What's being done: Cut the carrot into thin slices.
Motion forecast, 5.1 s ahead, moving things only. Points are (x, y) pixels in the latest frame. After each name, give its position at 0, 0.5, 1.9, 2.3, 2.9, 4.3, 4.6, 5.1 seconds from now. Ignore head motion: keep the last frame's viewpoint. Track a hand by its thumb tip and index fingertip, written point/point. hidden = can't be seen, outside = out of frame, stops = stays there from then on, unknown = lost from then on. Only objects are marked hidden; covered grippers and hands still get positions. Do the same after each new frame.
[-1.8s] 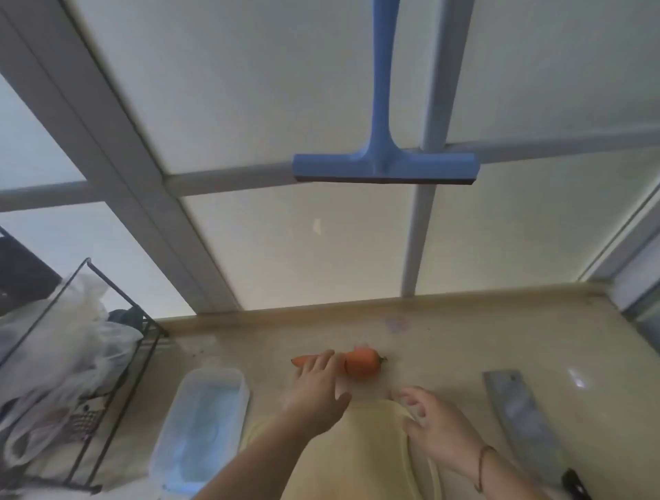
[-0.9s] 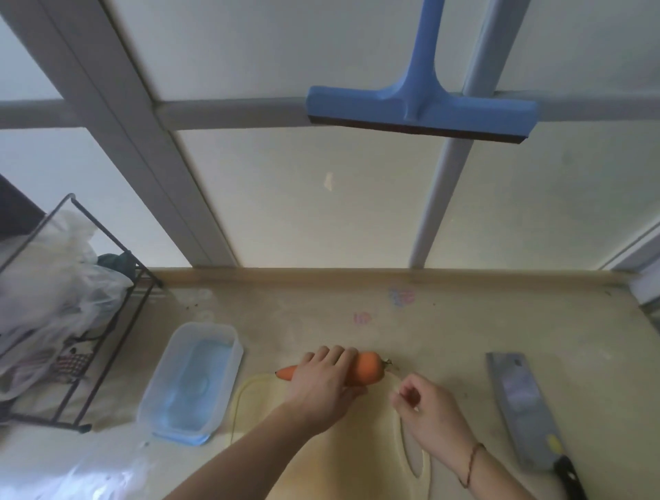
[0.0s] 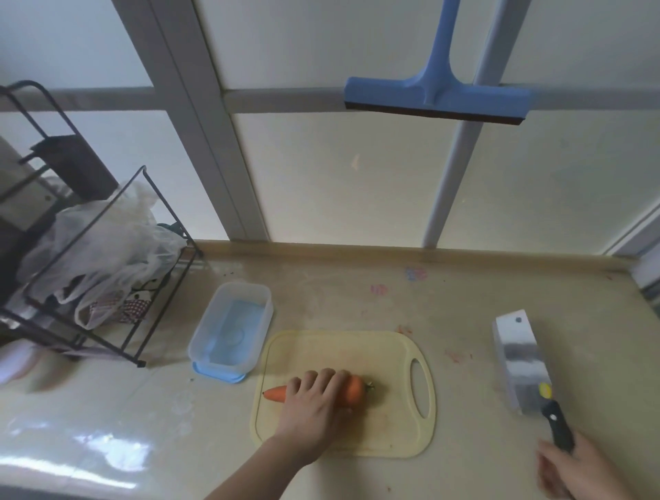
cleaver with black handle: (529, 374) (394, 382) (369, 402) (371, 410) (364, 384) (377, 393) (364, 396) (365, 397)
left hand: (352, 403)/(348, 370) (345, 413)/(350, 383) (346, 411)/(357, 386) (345, 410)/(356, 386) (343, 406)/(354, 383) (349, 410)/(353, 385) (341, 418)/(353, 384) (338, 421)/(354, 385)
right hand: (535, 443)/(542, 455) (408, 430)/(400, 452) (371, 433)/(378, 474) (378, 425)/(378, 471) (374, 402)/(374, 431) (378, 421)/(382, 451) (378, 426)/(389, 462) (382, 422)/(391, 461)

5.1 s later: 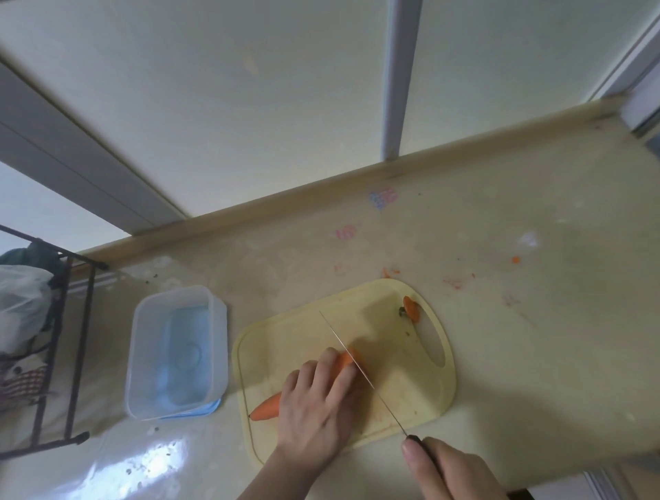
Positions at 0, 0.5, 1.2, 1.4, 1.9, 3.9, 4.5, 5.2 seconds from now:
cleaver with black handle: (372, 387) (369, 377) (355, 358) (346, 348) (373, 380) (340, 343) (353, 370) (343, 359)
left hand: (348, 404)/(354, 363) (352, 394)/(352, 363) (352, 383)/(348, 358) (352, 383)/(347, 357) (352, 379)/(344, 355) (349, 381)/(345, 358) stops
right hand: (405, 423)/(429, 459) (395, 411)/(408, 452) (380, 400)/(399, 437) (370, 383)/(365, 418) (405, 425)/(430, 474) (363, 374)/(370, 416) (386, 416)/(394, 460) (367, 407)/(366, 429)

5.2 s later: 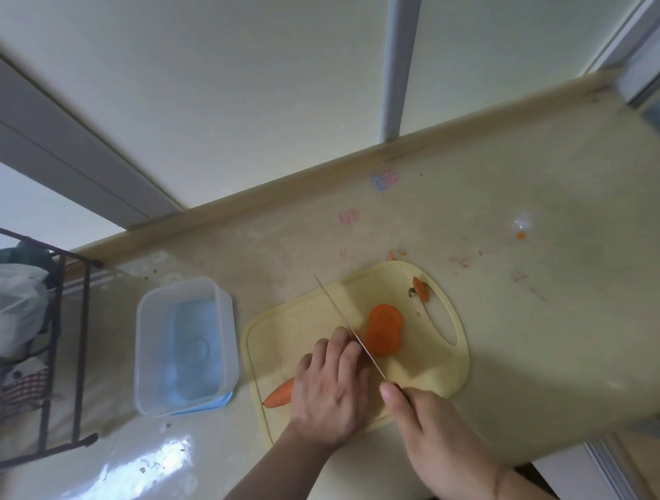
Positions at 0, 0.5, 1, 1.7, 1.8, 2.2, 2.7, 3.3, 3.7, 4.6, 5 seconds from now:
orange carrot: (316, 377) (314, 379) (313, 371) (312, 372) (312, 371) (312, 371) (318, 380) (321, 392) (319, 391) stops
cleaver with black handle: (360, 341) (346, 321) (363, 349) (354, 335) (344, 321) (350, 333) (359, 327) (369, 315) (375, 313) (369, 381) (359, 367)
left hand: (366, 368)/(357, 342) (366, 372)/(360, 346) (349, 365)/(346, 339) (349, 369)/(348, 343) (349, 371)/(348, 343) (347, 367)/(346, 342) (352, 372)/(345, 345) (356, 386)/(347, 361) (356, 394)/(352, 362) (356, 389)/(352, 362) (353, 388)/(350, 365)
right hand: (391, 387)/(387, 410) (367, 352)/(357, 372) (403, 392)/(416, 433) (388, 368)/(400, 413) (379, 361)/(392, 404) (378, 373)/(388, 412) (384, 359)/(402, 401) (401, 315)/(414, 364) (414, 348)/(438, 396) (425, 436)/(413, 446) (397, 406)/(398, 436)

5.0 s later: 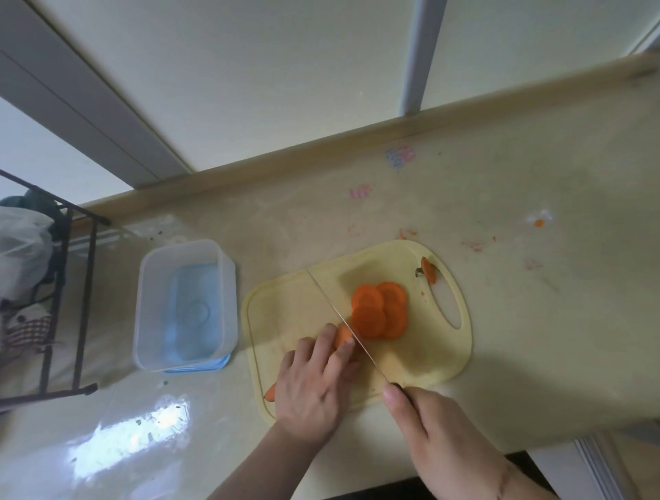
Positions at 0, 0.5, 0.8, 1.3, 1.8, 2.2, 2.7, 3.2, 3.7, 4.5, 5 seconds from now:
orange carrot: (312, 365) (312, 367) (311, 367) (313, 367) (314, 360) (314, 347) stops
cleaver with black handle: (358, 339) (340, 318) (381, 356) (401, 352) (394, 303) (368, 322) (366, 338) (368, 331) (367, 334) (356, 330) (361, 336)
left hand: (350, 363)/(349, 339) (353, 357)/(349, 339) (356, 362)/(348, 341) (349, 369)/(348, 343) (352, 355)/(348, 332) (351, 340)/(346, 315) stops
right hand: (394, 380)/(392, 411) (370, 354)/(369, 390) (423, 391)/(439, 429) (445, 368)/(477, 406) (433, 314)/(461, 341) (406, 359)/(430, 395) (402, 380)/(406, 405) (413, 366)/(420, 405) (398, 367)/(400, 395) (401, 377)/(414, 408) (402, 377)/(415, 414)

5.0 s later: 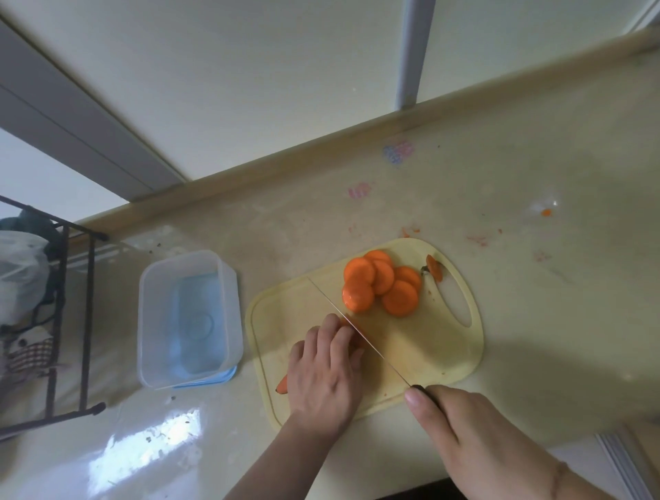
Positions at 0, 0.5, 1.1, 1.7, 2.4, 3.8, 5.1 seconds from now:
cleaver with black handle: (369, 343) (385, 361) (360, 300) (366, 351) (379, 367) (358, 351) (343, 302)
left hand: (354, 346)/(349, 323) (354, 347)/(349, 327) (352, 348)/(349, 333) (350, 349)/(346, 332) (346, 349)/(348, 335) (352, 351)/(339, 330) (345, 355)/(338, 338)
right hand: (415, 385)/(430, 422) (426, 396)/(423, 416) (390, 324)/(415, 365) (406, 393)/(432, 433) (430, 415)/(419, 428) (407, 401)/(413, 426) (368, 322)/(393, 369)

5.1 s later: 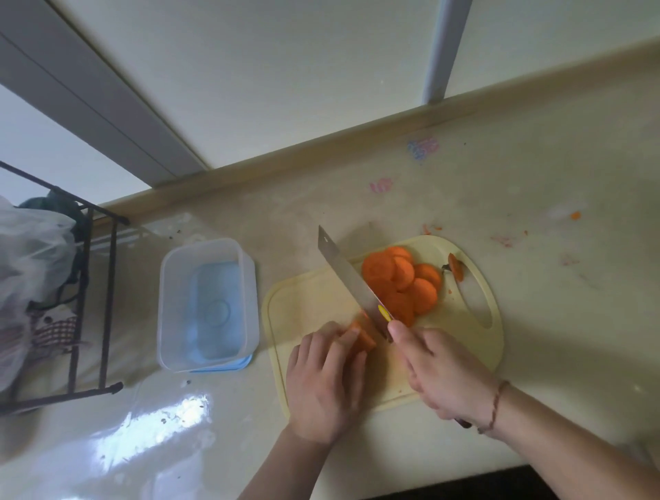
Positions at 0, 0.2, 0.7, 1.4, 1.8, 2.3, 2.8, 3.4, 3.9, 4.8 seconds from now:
orange carrot: (334, 357) (332, 358) (334, 360) (332, 363) (331, 363) (329, 365) (328, 363) (325, 361) (308, 335) (309, 346)
cleaver with black handle: (364, 296) (365, 322) (370, 350) (350, 322) (372, 302) (368, 353) (376, 363) (350, 332) (332, 308) (334, 322)
left hand: (362, 350)/(356, 332) (359, 354)/(357, 340) (361, 351)/(360, 342) (359, 354)/(357, 339) (355, 357)/(353, 342) (354, 352)/(354, 341) (349, 351)/(349, 340) (345, 348)/(342, 338) (331, 328)/(327, 308) (335, 339)/(325, 320)
right hand: (390, 318)/(412, 366) (407, 371)/(427, 408) (414, 392)/(432, 428) (376, 347)/(382, 380) (403, 338)/(428, 384) (420, 403)/(427, 434) (426, 413)/(426, 432) (376, 363)/(402, 402) (349, 332)/(366, 371) (369, 363)/(393, 400)

